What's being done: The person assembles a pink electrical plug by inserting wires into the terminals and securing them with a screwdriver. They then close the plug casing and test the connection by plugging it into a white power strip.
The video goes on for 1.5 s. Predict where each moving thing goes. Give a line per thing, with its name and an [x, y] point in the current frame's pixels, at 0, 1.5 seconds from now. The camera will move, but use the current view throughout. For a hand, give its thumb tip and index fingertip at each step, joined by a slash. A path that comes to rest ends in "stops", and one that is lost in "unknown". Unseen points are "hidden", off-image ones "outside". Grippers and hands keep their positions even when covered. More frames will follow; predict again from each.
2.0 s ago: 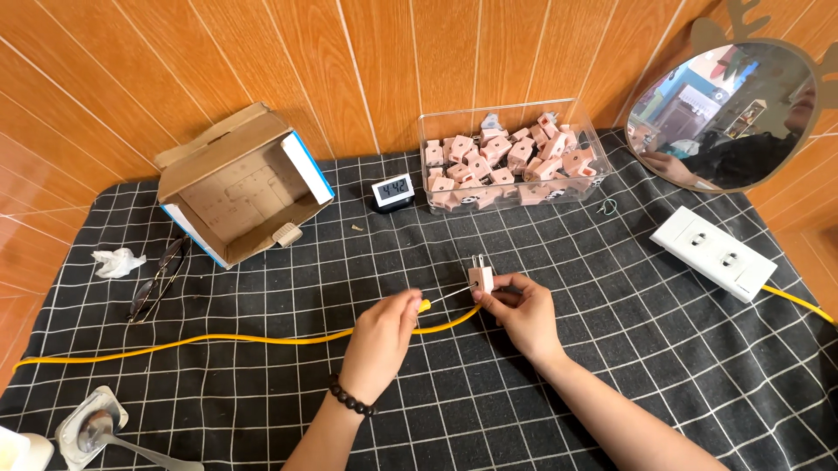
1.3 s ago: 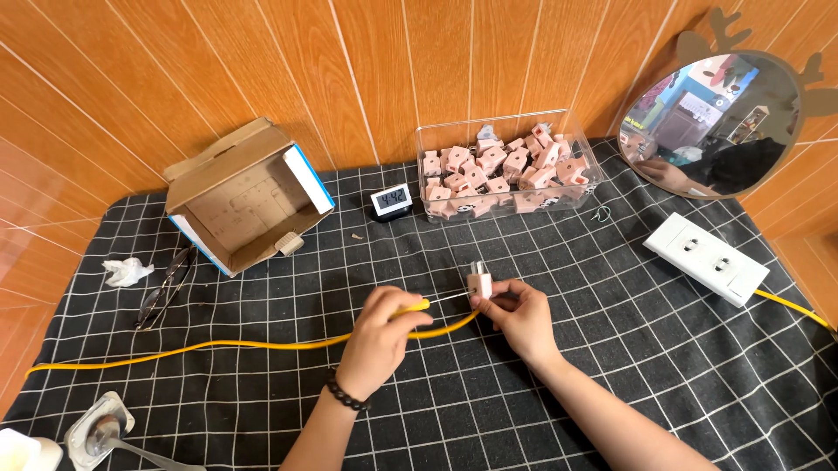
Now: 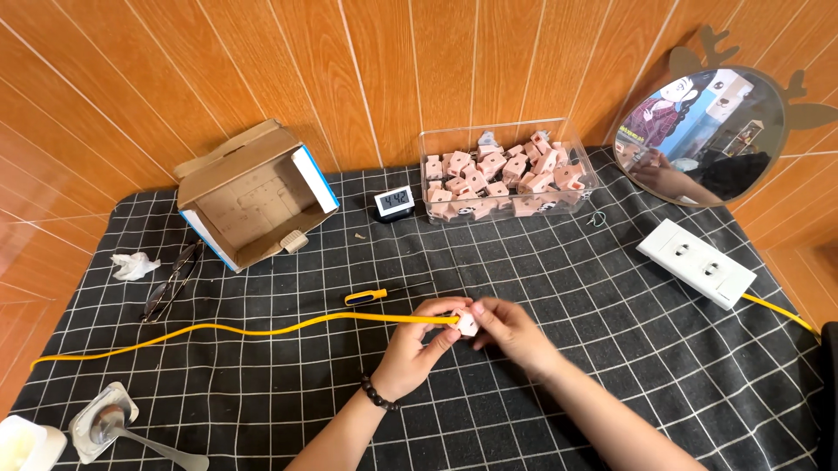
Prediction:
pink plug with yellow cord: [466, 323] [443, 313]
white power strip: [695, 263] [470, 318]
left hand: [457, 331]/[465, 305] [454, 318]/[452, 293]
right hand: [476, 306]/[463, 314] [474, 357]/[473, 290]

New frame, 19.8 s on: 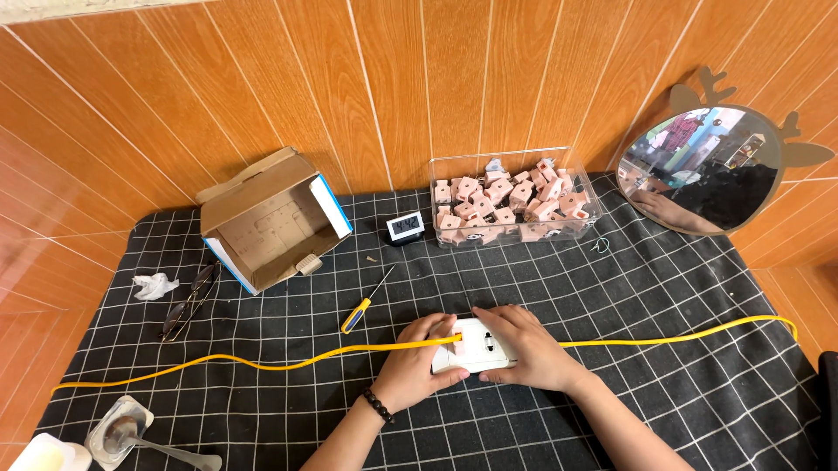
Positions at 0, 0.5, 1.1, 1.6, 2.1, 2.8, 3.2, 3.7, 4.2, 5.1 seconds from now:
pink plug with yellow cord: [457, 340] [457, 340] [470, 324] [479, 330] stops
left hand: [464, 373]/[454, 318] [463, 366]/[453, 321] [477, 331]/[476, 317] [468, 368]/[457, 306] stops
right hand: [480, 380]/[476, 310] [483, 379]/[479, 310] [474, 374]/[471, 308] [479, 379]/[482, 299] [480, 376]/[485, 297] stops

